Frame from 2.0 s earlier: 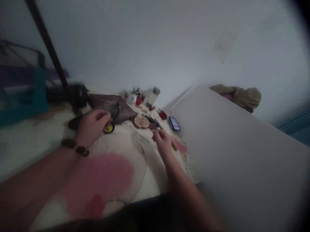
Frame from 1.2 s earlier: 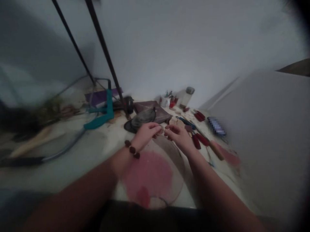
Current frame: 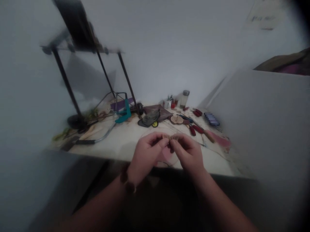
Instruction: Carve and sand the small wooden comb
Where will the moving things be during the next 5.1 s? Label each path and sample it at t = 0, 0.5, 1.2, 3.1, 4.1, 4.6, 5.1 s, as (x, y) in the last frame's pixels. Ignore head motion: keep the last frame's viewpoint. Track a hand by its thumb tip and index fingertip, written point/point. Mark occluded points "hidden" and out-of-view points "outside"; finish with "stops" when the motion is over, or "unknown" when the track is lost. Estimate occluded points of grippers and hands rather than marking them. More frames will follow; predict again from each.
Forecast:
small wooden comb: (170, 138) (168, 143) (168, 142) (155, 146) (150, 146) (155, 145) (154, 142)
carving knife with light wooden handle: hidden hidden hidden hidden (194, 124) (212, 127) (203, 144)
left hand: (169, 140)/(170, 141) (166, 145)/(170, 145) (167, 146)/(167, 151) (157, 144)/(158, 146) (151, 142)/(153, 144) (157, 143)/(159, 145) (158, 145)/(158, 139)
right hand: (171, 139)/(170, 143) (170, 146)/(169, 147) (169, 144)/(170, 153) (197, 125)/(198, 127) (190, 123)/(193, 126) (217, 125)/(212, 130) (194, 140)/(190, 139)

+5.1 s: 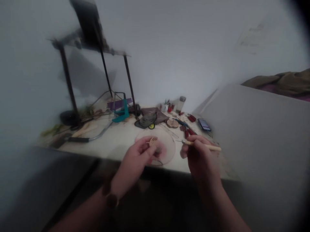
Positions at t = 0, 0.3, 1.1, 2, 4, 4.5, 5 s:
small wooden comb: (155, 142) (158, 145) (159, 149) (153, 150) (161, 154) stops
carving knife with light wooden handle: (200, 145) (194, 161) (185, 169) (192, 163) (182, 172) (188, 166) (180, 177)
left hand: (159, 145)/(158, 139) (160, 147)/(161, 138) (159, 153)/(162, 141) (156, 150)/(149, 134) (163, 152)/(160, 150) (163, 151)/(161, 150) (163, 153)/(163, 160)
right hand: (191, 141)/(188, 141) (179, 156)/(178, 152) (173, 162)/(166, 157) (181, 158)/(176, 153) (174, 167)/(168, 157) (180, 162)/(176, 153) (173, 171)/(168, 162)

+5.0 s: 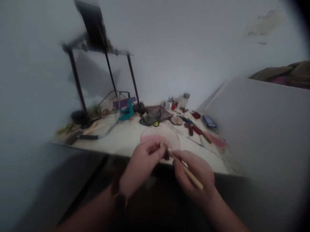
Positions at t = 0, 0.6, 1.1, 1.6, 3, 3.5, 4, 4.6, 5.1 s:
carving knife with light wooden handle: (185, 168) (187, 167) (184, 170) (184, 172) (182, 172) (185, 170) (195, 162) (183, 176) (184, 176)
right hand: (177, 163)/(172, 155) (180, 160)/(175, 153) (178, 166)/(170, 160) (179, 167)/(171, 159) (175, 168)/(166, 159) (179, 167)/(169, 159) (187, 158)/(180, 153) (179, 172)/(167, 162) (178, 173)/(168, 163)

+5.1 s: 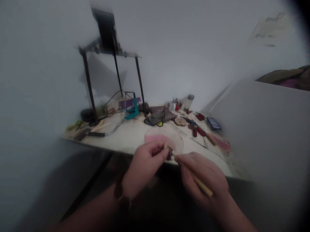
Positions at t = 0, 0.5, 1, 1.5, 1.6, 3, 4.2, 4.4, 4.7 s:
small wooden comb: (168, 150) (169, 148) (170, 145) (169, 147) (169, 147) (168, 150) (160, 148) (161, 147) (164, 141)
carving knife with light wooden handle: (190, 173) (199, 163) (198, 169) (194, 167) (194, 167) (195, 168) (202, 158) (200, 158) (197, 165)
left hand: (171, 149)/(170, 154) (171, 148)/(173, 152) (172, 144)/(174, 149) (169, 147)/(173, 139) (169, 148)/(173, 140) (167, 152)/(174, 146) (164, 143)/(165, 137) (164, 143)/(165, 137) (167, 141)/(167, 132)
right hand: (184, 170)/(175, 159) (193, 159)/(186, 153) (190, 165)/(184, 156) (186, 163)/(179, 156) (187, 162)/(180, 156) (187, 162)/(180, 158) (195, 154)/(189, 148) (192, 155)/(187, 148) (189, 162)/(182, 154)

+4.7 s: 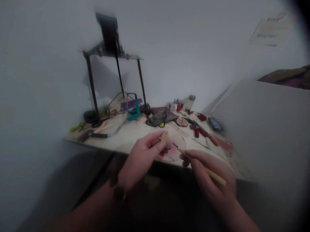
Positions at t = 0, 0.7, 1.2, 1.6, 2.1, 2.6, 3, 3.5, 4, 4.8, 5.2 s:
small wooden comb: (167, 141) (167, 142) (168, 143) (164, 141) (165, 141) (167, 146) (163, 140) (164, 135) (169, 141) (165, 129) (166, 130)
carving knife with light wooden handle: (200, 165) (192, 167) (193, 167) (203, 157) (191, 166) (193, 166) (202, 160) (192, 149) (181, 138) (173, 152) (169, 152)
left hand: (170, 141)/(169, 132) (169, 146)/(169, 135) (168, 147)/(172, 137) (164, 144)/(165, 134) (166, 145)/(167, 133) (166, 150)/(171, 139) (164, 145)/(164, 132) (165, 140)/(164, 129) (171, 141)/(172, 144) (161, 130)/(165, 131) (162, 131)/(165, 131)
right hand: (192, 162)/(185, 154) (186, 164)/(176, 157) (185, 164)/(177, 157) (194, 153)/(188, 148) (184, 163)/(175, 156) (185, 161)/(177, 155) (194, 156)/(188, 151) (192, 154)/(185, 138) (176, 139)/(175, 145) (172, 151)/(163, 151) (167, 153)/(160, 151)

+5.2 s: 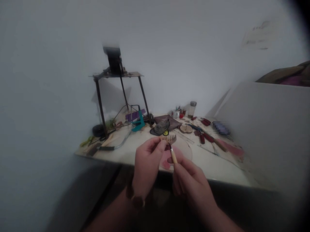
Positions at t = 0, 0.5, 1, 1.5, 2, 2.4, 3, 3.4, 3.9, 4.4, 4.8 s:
small wooden comb: (169, 139) (169, 140) (168, 141) (170, 141) (169, 142) (168, 143) (170, 144) (166, 155) (159, 150) (163, 147) (166, 145)
carving knife with light wooden handle: (175, 160) (176, 163) (179, 160) (177, 161) (176, 160) (183, 159) (176, 161) (178, 157) (195, 141) (194, 138) (194, 138)
red-handled file: (208, 137) (208, 137) (208, 137) (208, 137) (208, 137) (208, 137) (208, 137) (208, 137) (208, 137) (204, 131) (199, 124)
left hand: (166, 140)/(169, 140) (166, 142)/(169, 141) (165, 142)/(169, 142) (166, 142)/(169, 143) (166, 144)/(169, 145) (166, 145)/(169, 146) (167, 145)/(169, 146) (174, 155)/(174, 154) (162, 148)/(161, 150) unknown
right hand: (172, 162)/(166, 160) (174, 159)/(165, 157) (177, 162)/(171, 162) (175, 163)/(169, 161) (174, 164)/(168, 159) (180, 161)/(173, 166) (174, 162)/(169, 166) (178, 159)/(171, 164) (197, 142)/(198, 147) (196, 130)/(200, 132) (196, 125)/(195, 128)

